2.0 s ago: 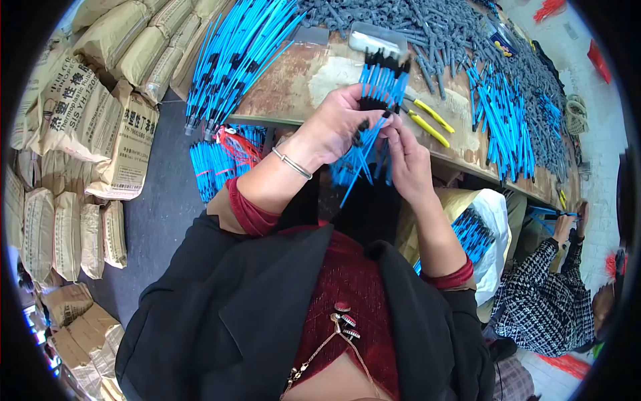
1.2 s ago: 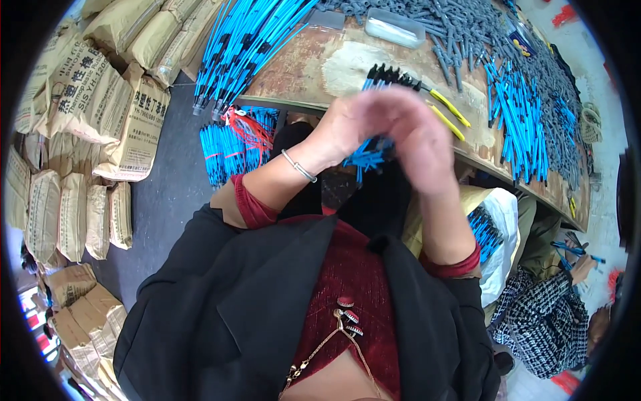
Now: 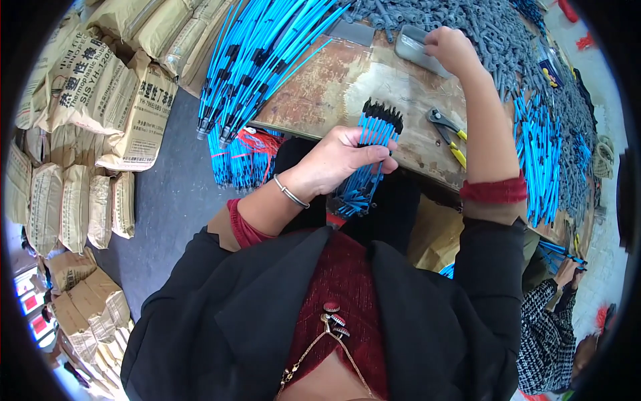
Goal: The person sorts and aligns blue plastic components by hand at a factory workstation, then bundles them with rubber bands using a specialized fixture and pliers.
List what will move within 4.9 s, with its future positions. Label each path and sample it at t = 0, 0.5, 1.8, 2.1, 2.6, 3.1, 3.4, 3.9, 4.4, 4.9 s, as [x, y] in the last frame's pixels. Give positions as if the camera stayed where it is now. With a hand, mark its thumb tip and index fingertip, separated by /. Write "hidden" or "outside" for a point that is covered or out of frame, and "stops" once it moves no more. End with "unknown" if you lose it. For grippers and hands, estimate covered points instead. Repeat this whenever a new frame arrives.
thin metal wire: hidden [434, 40] [428, 142] [426, 137] [425, 135] [424, 133] [423, 131] [422, 130] [422, 128] [418, 126]
left hand: [385, 150]/[393, 147] [386, 159]/[395, 153] [393, 164]/[401, 154] stops
right hand: [427, 44]/[428, 37] [441, 41]/[445, 40] [435, 157]/[435, 146] [436, 156]/[435, 142] unknown

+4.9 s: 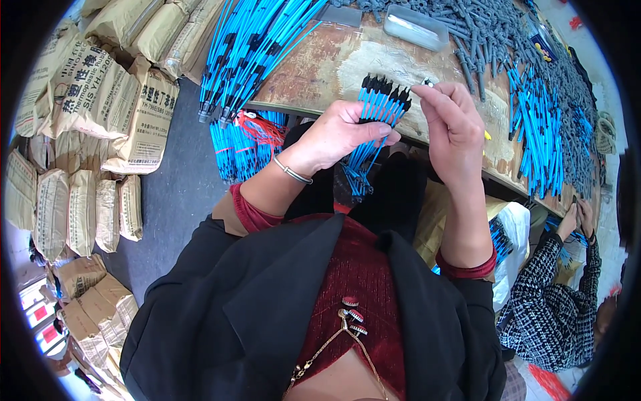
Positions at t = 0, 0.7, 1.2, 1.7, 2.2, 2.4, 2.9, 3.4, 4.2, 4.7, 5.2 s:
thin metal wire: [408, 87] [400, 85] [397, 85] [391, 85] [366, 113] [375, 132] [380, 141] [381, 125] [382, 124] [388, 126] [391, 127]
thin metal wire: hidden hidden hidden hidden hidden hidden [417, 28] [432, 109] stops
left hand: [387, 128]/[397, 121] [386, 128]/[396, 123] [386, 130]/[396, 125] [388, 136]/[397, 128] [379, 142]/[387, 137] [383, 145]/[392, 135] [383, 150]/[395, 142] [391, 142]/[400, 131] stops
right hand: [425, 100]/[419, 88] [420, 98]/[413, 84] [417, 100]/[412, 88] [414, 99]/[406, 77] [464, 37]/[467, 21] [427, 21]/[425, 14] [428, 27]/[427, 25] [447, 131]/[444, 118] [448, 131]/[443, 115] [452, 129]/[445, 110] [451, 126]/[444, 110]

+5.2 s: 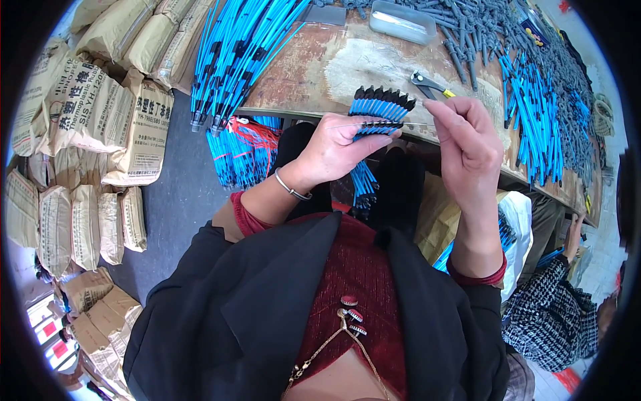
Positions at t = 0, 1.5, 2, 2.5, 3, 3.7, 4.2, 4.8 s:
bundle of blue umbrella ribs: [377, 128] [374, 130] [373, 130] [369, 133] [365, 144] [353, 125] [366, 104] [363, 187]
thin metal wire: [381, 123] [378, 123] [375, 124] [371, 127] hidden hidden hidden [330, 251]
thin metal wire: [416, 100] [396, 101] [388, 99] [377, 102] hidden hidden hidden [353, 221]
left hand: [386, 141]/[395, 129] [385, 145]/[397, 137] [385, 146]/[396, 137] [384, 149]/[395, 141] [363, 130]/[370, 125] [349, 93]/[345, 84] [348, 17]/[353, 14] [366, 199]/[384, 197]
right hand: [441, 118]/[432, 102] [414, 117]/[410, 94] [405, 115]/[401, 91] [400, 118]/[390, 93] [408, 111]/[417, 105] [398, 103]/[400, 101] [450, 101]/[464, 88] [504, 111]/[497, 103]

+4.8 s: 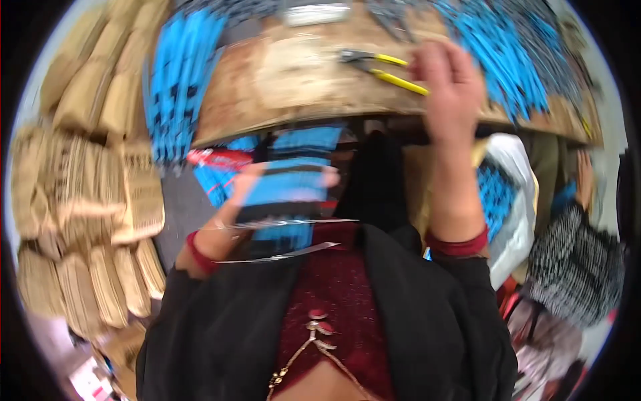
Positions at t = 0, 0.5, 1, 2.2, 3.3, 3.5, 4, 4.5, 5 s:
bundle of blue umbrella ribs: [290, 185] [297, 151] [313, 154] [304, 167] [272, 164] [275, 162] [269, 158] [282, 153] [287, 156]
thin metal wire: [275, 258] [297, 222] [321, 227] [305, 225] [278, 202] [284, 202] [274, 195] stops
thin metal wire: [290, 223] [314, 163] [339, 171] [323, 176] [287, 161] [293, 162] [283, 153] [281, 150] [282, 158]
thin metal wire: hidden hidden [317, 0] [351, 89] [314, 81] [313, 80] [297, 77] [282, 81] [299, 79]
left hand: [296, 197]/[317, 189] [297, 169]/[313, 152] [310, 186]/[321, 172] [310, 191]/[313, 178] [286, 186]/[295, 169] [292, 189]/[300, 172] [282, 180]/[291, 162] [283, 180]/[289, 164] [278, 180]/[287, 163]
right hand: [428, 47]/[419, 42] outside outside [369, 94]/[360, 88] [329, 81]/[320, 77] [327, 80]/[320, 76] [311, 76]/[307, 73] [305, 78]/[277, 78] [321, 77]/[297, 79]

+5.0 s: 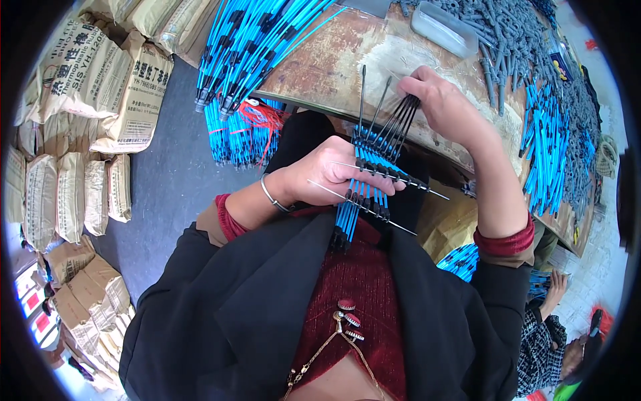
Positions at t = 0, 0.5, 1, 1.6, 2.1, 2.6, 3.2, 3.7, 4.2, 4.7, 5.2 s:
bundle of blue umbrella ribs: [373, 162] [374, 162] [372, 156] [373, 151] [373, 151] [371, 149] [371, 149] [365, 181] [349, 229] [368, 203] [356, 202]
thin metal wire: [363, 207] [366, 199] [361, 194] [362, 192] [362, 189] [356, 181] [353, 177] [342, 234] [354, 249] [376, 179] [361, 175]
thin metal wire: [391, 176] [394, 171] [391, 163] [392, 156] [391, 154] [387, 146] [387, 143] [386, 207] [358, 217] [387, 171] [372, 168]
thin metal wire: [406, 88] [417, 98] [411, 89] [408, 79] [409, 77] [403, 76] [399, 72] [394, 87] hidden hidden hidden
left hand: [374, 194]/[394, 184] [375, 196]/[395, 186] [378, 192]/[393, 181] [379, 185]/[393, 174] [379, 188]/[392, 180] [374, 181]/[391, 177] [376, 182]/[390, 174] [362, 214]/[376, 212] [353, 256]/[364, 250] [375, 215]/[382, 210] [349, 221]/[362, 188]
right hand: [426, 100]/[405, 88] [440, 108]/[422, 101] [429, 95]/[411, 88] [426, 89]/[405, 81] [417, 98]/[397, 83] [412, 94]/[395, 84] [412, 89]/[394, 80] [407, 109]/[377, 94] [357, 213]/[341, 200] [361, 216]/[374, 177] [336, 198]/[378, 172]

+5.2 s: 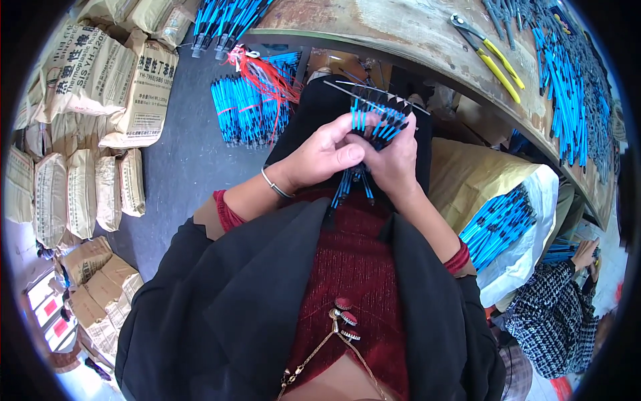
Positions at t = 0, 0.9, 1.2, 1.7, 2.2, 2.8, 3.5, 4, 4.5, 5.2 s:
bundle of blue umbrella ribs: [371, 135] [380, 129] [374, 128] [381, 122] [385, 120] [379, 117] stops
thin metal wire: [373, 103] [393, 98] [390, 101] [384, 93] [389, 89] [388, 82] stops
thin metal wire: [385, 94] [399, 91] [393, 95] [387, 88] [392, 85] [392, 78] [390, 75] [387, 72] [391, 74] [392, 75]
grey plastic umbrella hub: hidden hidden hidden outside outside [338, 52] [348, 50] [358, 53] [361, 52] [357, 58]
left hand: [364, 152]/[376, 120] [374, 100]/[380, 88] [357, 85]/[363, 64] outside outside [332, 47]/[351, 31] [339, 43]/[356, 27] [343, 52]/[360, 34] [363, 82]/[364, 34] [355, 79]/[356, 44]
right hand: [348, 136]/[392, 102] [361, 120]/[379, 105] [361, 120]/[376, 106] [365, 112]/[382, 106] [368, 112]/[382, 102] [366, 110]/[378, 100] [362, 109]/[374, 98] stops

